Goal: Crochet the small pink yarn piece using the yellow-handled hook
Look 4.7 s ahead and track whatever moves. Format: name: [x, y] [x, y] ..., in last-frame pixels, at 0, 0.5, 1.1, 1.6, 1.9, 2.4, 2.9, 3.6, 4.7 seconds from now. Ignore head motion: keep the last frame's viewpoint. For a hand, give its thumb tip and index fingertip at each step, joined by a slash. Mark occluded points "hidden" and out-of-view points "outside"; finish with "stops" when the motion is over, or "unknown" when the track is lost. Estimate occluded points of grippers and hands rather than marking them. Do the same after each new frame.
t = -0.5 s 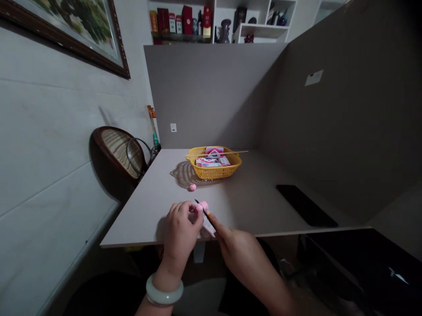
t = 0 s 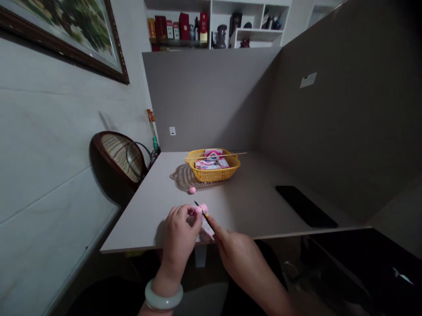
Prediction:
yellow-and-black handled tool: [206, 217] [210, 219] [214, 227] [219, 226] [217, 221] [216, 222] [210, 215] [216, 225] [217, 224]
right hand: [223, 240]/[208, 216] [229, 247]/[211, 221] [232, 252]/[214, 224] [239, 251]/[219, 226] [236, 247]/[217, 222] [233, 242]/[216, 219] [226, 236]/[210, 214] [229, 243]/[215, 224] [228, 239]/[215, 224]

